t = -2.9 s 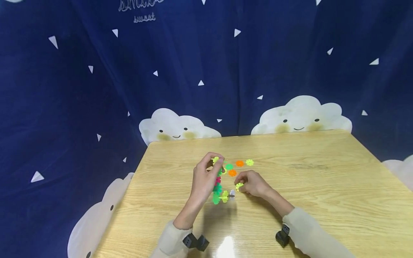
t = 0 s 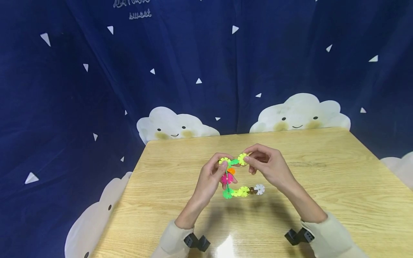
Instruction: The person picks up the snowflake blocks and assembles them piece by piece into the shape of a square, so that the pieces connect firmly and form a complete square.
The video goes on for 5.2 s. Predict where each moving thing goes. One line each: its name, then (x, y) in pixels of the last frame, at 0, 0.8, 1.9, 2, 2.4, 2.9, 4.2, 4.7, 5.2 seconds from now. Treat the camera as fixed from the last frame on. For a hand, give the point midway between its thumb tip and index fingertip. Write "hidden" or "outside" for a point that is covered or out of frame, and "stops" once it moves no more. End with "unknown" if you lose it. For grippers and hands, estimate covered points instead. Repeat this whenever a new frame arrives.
multicolored snowflake block assembly: (227, 178) (229, 180) (229, 180) (228, 181) (220, 197) (213, 192) (205, 182) (206, 183) (211, 184)
yellow snowflake block: (243, 159) (242, 161) (241, 161) (238, 162) (231, 163) (225, 162) (213, 160) (214, 161) (219, 162)
orange snowflake block: (232, 171) (232, 171) (232, 171) (232, 171) (232, 171) (232, 171) (231, 171) (235, 177) (248, 182)
left hand: (232, 160) (233, 161) (235, 158) (237, 160) (236, 161) (228, 160) (217, 159) (218, 160) (224, 161)
right hand: (245, 157) (244, 160) (243, 159) (241, 160) (234, 162) (240, 158) (233, 173) (235, 180) (247, 183)

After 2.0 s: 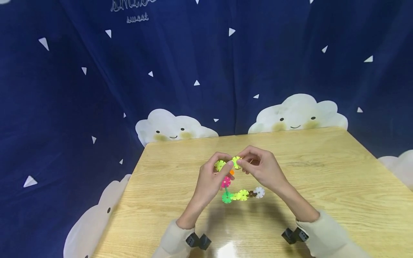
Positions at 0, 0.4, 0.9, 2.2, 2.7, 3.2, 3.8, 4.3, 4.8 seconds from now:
multicolored snowflake block assembly: (226, 182) (218, 197) (212, 193) (204, 183) (205, 184) (209, 185) (214, 184) (227, 179) (234, 178)
yellow snowflake block: (236, 163) (229, 164) (223, 163) (211, 161) (212, 162) (217, 163) (224, 163) (238, 157) (246, 155)
orange snowflake block: (232, 172) (232, 172) (232, 172) (230, 172) (233, 178) (246, 183) (255, 163) (252, 155) (254, 153)
left hand: (235, 160) (234, 162) (226, 161) (215, 160) (216, 161) (222, 162) (228, 161) (242, 155) (250, 153)
right hand: (239, 161) (232, 163) (238, 159) (232, 174) (234, 181) (245, 184) (253, 161) (255, 153) (258, 153)

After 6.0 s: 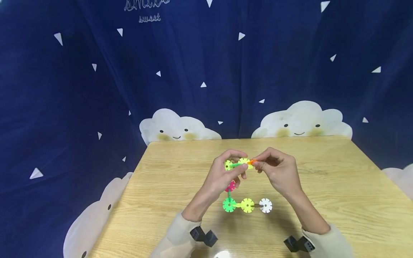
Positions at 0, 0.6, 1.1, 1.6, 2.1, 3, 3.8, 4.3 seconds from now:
multicolored snowflake block assembly: (231, 186) (225, 188) (209, 186) (196, 185) (195, 186) (196, 186) (202, 187) (208, 187)
yellow snowflake block: (244, 163) (234, 163) (218, 162) (205, 162) (204, 163) (205, 163) (212, 163) (218, 163)
orange snowflake block: (252, 162) (243, 161) (228, 161) (214, 162) (214, 162) (215, 162) (221, 164) (227, 162)
yellow snowflake block: (224, 173) (224, 173) (224, 173) (224, 173) (224, 173) (230, 176) (236, 169) (246, 161)
left hand: (249, 161) (243, 162) (227, 161) (214, 162) (213, 162) (213, 163) (220, 163) (227, 162)
right hand: (255, 162) (248, 161) (250, 156) (249, 161) (226, 172) (228, 176) (235, 166) (245, 157)

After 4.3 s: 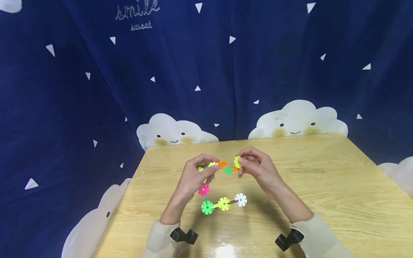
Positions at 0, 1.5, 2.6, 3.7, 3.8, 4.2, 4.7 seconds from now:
multicolored snowflake block assembly: (204, 190) (223, 184) (231, 191) (221, 187) (220, 187) (212, 185) (209, 184)
orange snowflake block: (222, 164) (245, 162) (239, 166) hidden hidden (198, 163) (193, 163)
yellow snowflake block: (237, 162) (252, 159) (242, 161) (210, 157) (208, 157) (195, 155) (191, 154)
left hand: (222, 164) (244, 162) (239, 164) (214, 155) (211, 154) (198, 153) (194, 152)
right hand: (240, 158) (258, 158) (247, 157) (252, 144) (254, 144) (255, 151) (253, 161)

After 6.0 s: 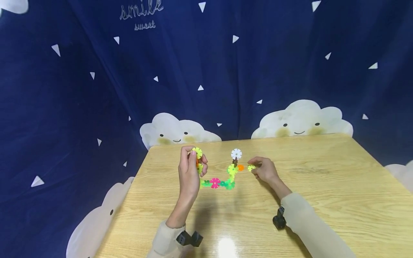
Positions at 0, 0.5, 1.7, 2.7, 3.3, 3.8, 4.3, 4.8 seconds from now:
multicolored snowflake block assembly: (215, 183) (216, 183) (227, 185) (241, 192) (240, 194) (223, 191) (211, 188) (202, 184)
orange snowflake block: (199, 161) (200, 162) (212, 162) (227, 166) hidden hidden hidden hidden
yellow snowflake block: (197, 153) (198, 152) (210, 153) (225, 158) (225, 160) (213, 158) (197, 156) (185, 155)
yellow snowflake block: (251, 168) (253, 170) (262, 150) (234, 158) (232, 161) (221, 158) (204, 157) (194, 155)
left hand: (199, 150) (200, 150) (212, 152) (228, 158) (227, 159) (215, 158) (198, 156) (189, 155)
right hand: (252, 168) (254, 168) (264, 150) (238, 163) (239, 163) (235, 156) (248, 150) (247, 158)

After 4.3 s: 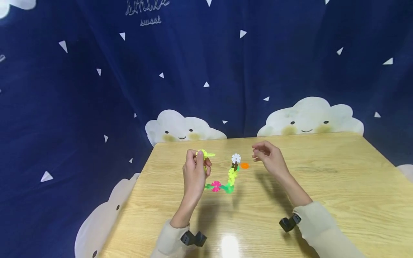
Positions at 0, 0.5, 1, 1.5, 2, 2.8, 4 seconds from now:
multicolored snowflake block assembly: (216, 186) (208, 183) (202, 182) (206, 182) (209, 182) (219, 187) (239, 187)
yellow snowflake block: (203, 154) (191, 153) (185, 153) (190, 152) (192, 152) (201, 155) (222, 156)
yellow snowflake block: (210, 155) (200, 153) (194, 152) (199, 152) (201, 152) (211, 157) (233, 158)
orange snowflake block: (245, 166) (245, 166) (245, 166) (245, 168) (247, 171) (250, 145) (243, 157)
left hand: (204, 154) (195, 153) (189, 150) (194, 149) (198, 146) (207, 153) (230, 154)
right hand: (254, 149) (253, 157) (246, 163) (247, 168) (248, 173) (250, 145) (245, 155)

